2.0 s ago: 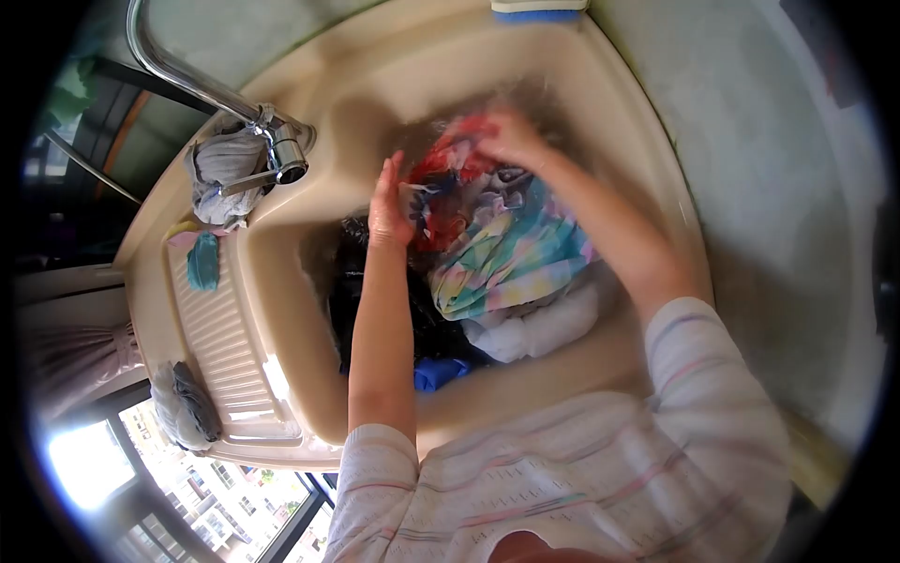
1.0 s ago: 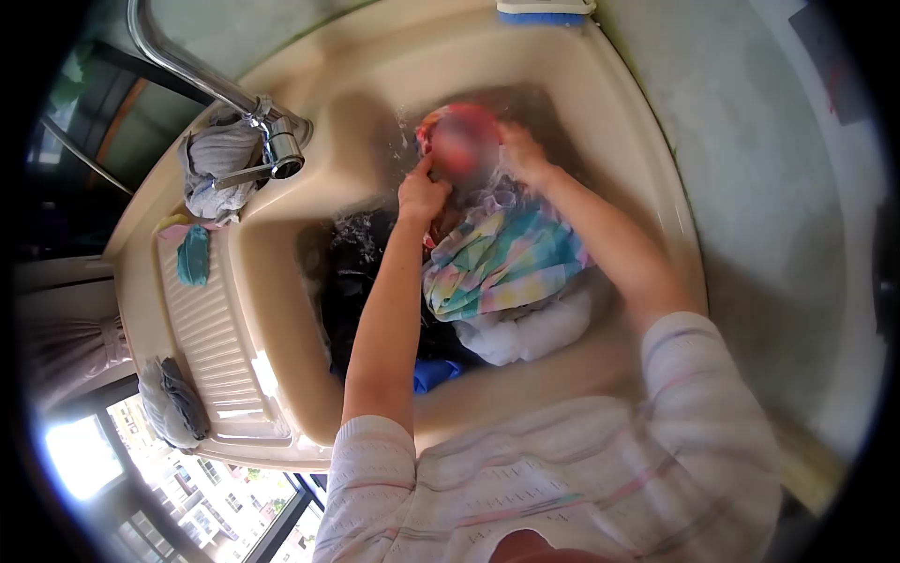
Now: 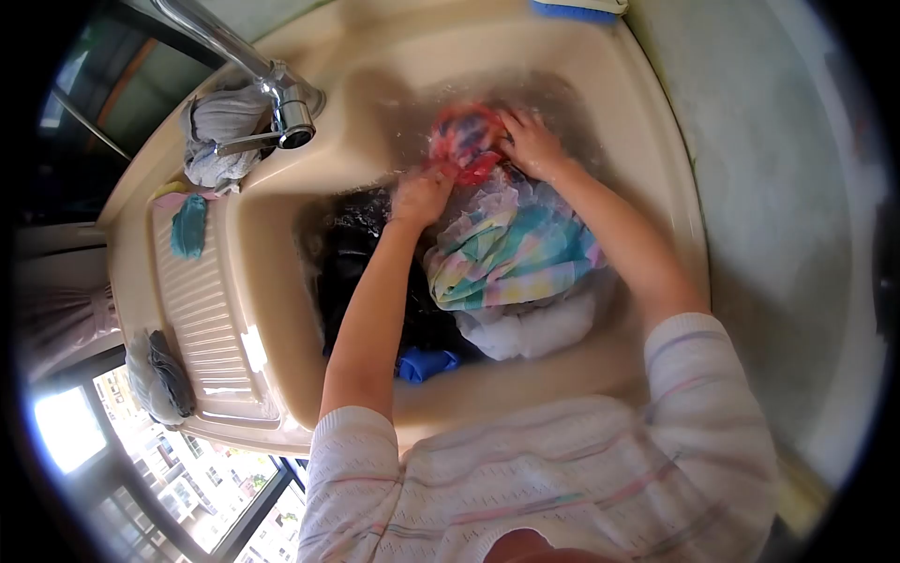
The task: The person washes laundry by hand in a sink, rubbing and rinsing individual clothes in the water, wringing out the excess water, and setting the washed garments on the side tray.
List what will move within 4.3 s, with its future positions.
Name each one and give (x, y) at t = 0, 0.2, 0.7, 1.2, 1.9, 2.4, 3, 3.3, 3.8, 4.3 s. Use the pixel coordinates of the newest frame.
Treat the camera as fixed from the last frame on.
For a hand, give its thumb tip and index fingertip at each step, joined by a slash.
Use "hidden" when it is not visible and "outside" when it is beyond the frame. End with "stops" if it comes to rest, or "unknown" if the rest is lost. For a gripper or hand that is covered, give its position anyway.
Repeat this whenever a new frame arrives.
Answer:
red floral garment: (467, 141) (464, 144) (455, 135) (473, 142) (474, 111) (485, 167) (435, 71) (458, 170) (457, 153) outside
left hand: (454, 178)/(441, 167) (388, 122)/(400, 135) (434, 87)/(435, 75) (433, 170)/(428, 154) (350, 91)/(367, 77) (403, 228)/(403, 214) unknown
right hand: (500, 144)/(502, 118) (527, 110)/(523, 111) (508, 87)/(506, 24) (514, 118)/(504, 112) outside (552, 219)/(552, 188) unknown

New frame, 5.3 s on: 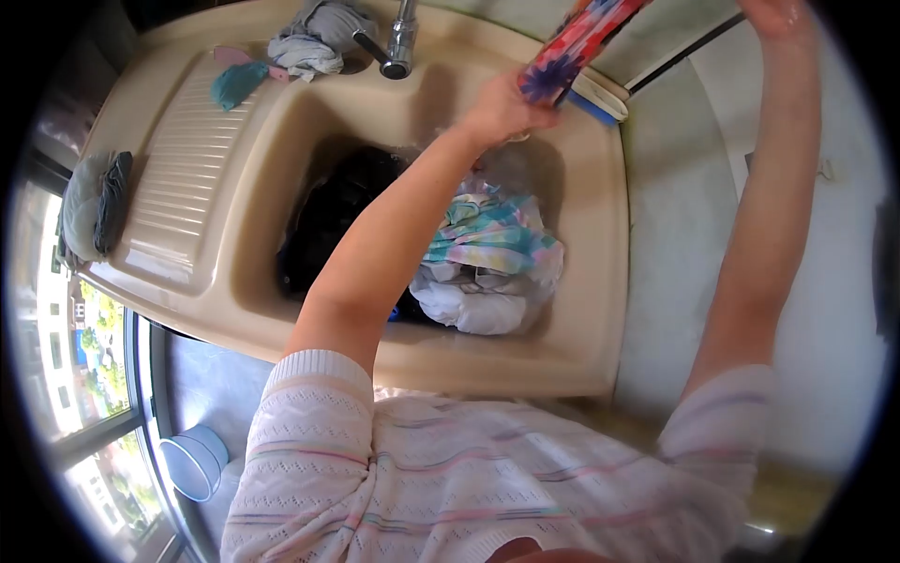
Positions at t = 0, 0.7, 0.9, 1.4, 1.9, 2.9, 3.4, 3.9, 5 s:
red floral garment: (579, 42) (495, 110) (492, 117) (491, 149) (458, 184) (488, 154) (473, 163) (477, 187) (515, 173)
left hand: (558, 125)/(542, 103) (537, 79)/(542, 74) (500, 95)/(496, 76) (469, 160)/(459, 164) (451, 147)/(473, 156) (489, 141)/(506, 159) (487, 159)/(496, 182) (500, 184)/(494, 189) (533, 152)/(532, 173)

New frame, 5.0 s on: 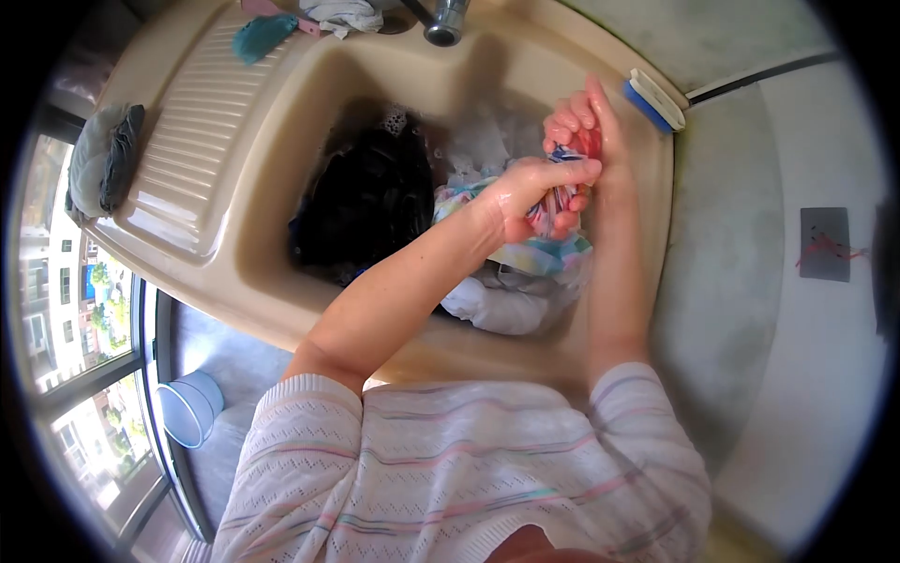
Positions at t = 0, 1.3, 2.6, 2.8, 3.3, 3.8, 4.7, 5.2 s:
red floral garment: (565, 180) (365, 81) (113, 142) stops
pastel plaid garment: (527, 242) (527, 242) (527, 242) (527, 242) (518, 217) (617, 159) (578, 160) (619, 131)
small beige garment: hidden hidden hidden hidden hidden (518, 245) (525, 220) (565, 198)
left hand: (592, 164)/(586, 186) (308, 65)/(345, 57) (359, 167)/(378, 141) (368, 199)/(383, 178) (429, 173)/(435, 159) (391, 225)/(391, 218) (492, 207)/(490, 206) (516, 112)/(516, 103)
right hand: (598, 76)/(592, 123) (519, 174)/(509, 159) (441, 173)/(447, 148) (473, 190)/(482, 168) (489, 226)/(496, 214) (693, 129)/(689, 124) (577, 147)/(574, 146) (696, 89)/(687, 81)

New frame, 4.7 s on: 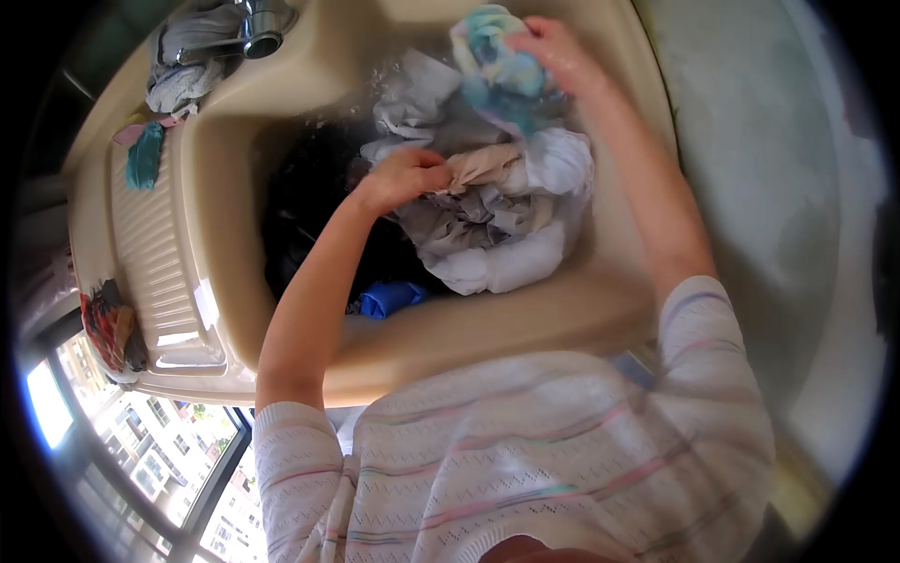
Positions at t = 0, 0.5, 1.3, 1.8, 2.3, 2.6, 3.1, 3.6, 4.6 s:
pastel plaid garment: (502, 68) (485, 24) (428, 73) (423, 134) (439, 70) (435, 94) (424, 171) (434, 135) (419, 176)
small beige garment: (481, 167) (492, 142) stops
left hand: (444, 166)/(446, 162) (396, 56)/(397, 43) (361, 57)/(402, 59) (406, 104)/(424, 105) (397, 95)/(371, 57) (428, 103)/(427, 75) (406, 100)/(436, 102) (402, 94)/(420, 106) (398, 94)/(434, 107)
right hand: (506, 44)/(503, 44) outside (470, 73)/(468, 62) (405, 98)/(415, 97) (506, 53)/(514, 17) (494, 87)/(500, 67) (381, 122)/(392, 120) (445, 65)/(449, 58) (376, 115)/(384, 106)

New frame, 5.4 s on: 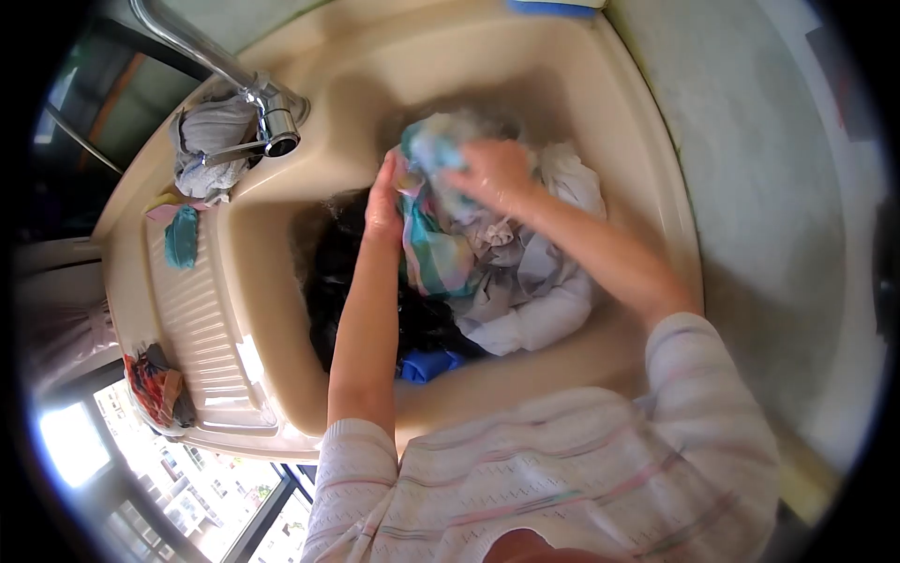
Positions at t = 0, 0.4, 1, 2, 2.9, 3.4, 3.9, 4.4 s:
pastel plaid garment: (439, 204) (435, 174) (454, 183) (444, 180) (387, 99) (414, 127) (442, 202) (171, 256)
left hand: (395, 155)/(419, 152) (392, 167)/(387, 163) (451, 171)/(421, 121) (443, 182)/(429, 154) (172, 154)/(158, 107) (204, 72)/(259, 63) (407, 236)/(379, 184) (488, 151)/(359, 16)
right hand: (453, 177)/(465, 164) (485, 85)/(502, 81) (479, 116)/(488, 101) (494, 132)/(482, 113) outside outside (488, 139)/(488, 112) unknown

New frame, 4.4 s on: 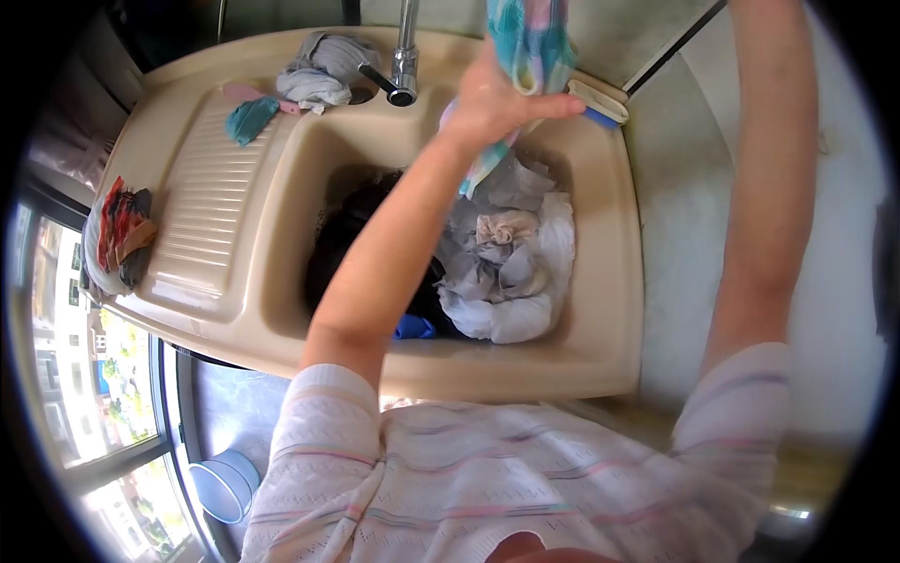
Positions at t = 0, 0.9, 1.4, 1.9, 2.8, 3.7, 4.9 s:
pastel plaid garment: (527, 56) (480, 185) (544, 114) (538, 172) (551, 191) (533, 190) (490, 168)
left hand: (577, 116)/(543, 57) (461, 212)/(457, 205) (559, 99)/(563, 74) (467, 101)/(530, 120) (538, 220)/(568, 232) (519, 171)/(543, 185) (462, 162)/(476, 148)

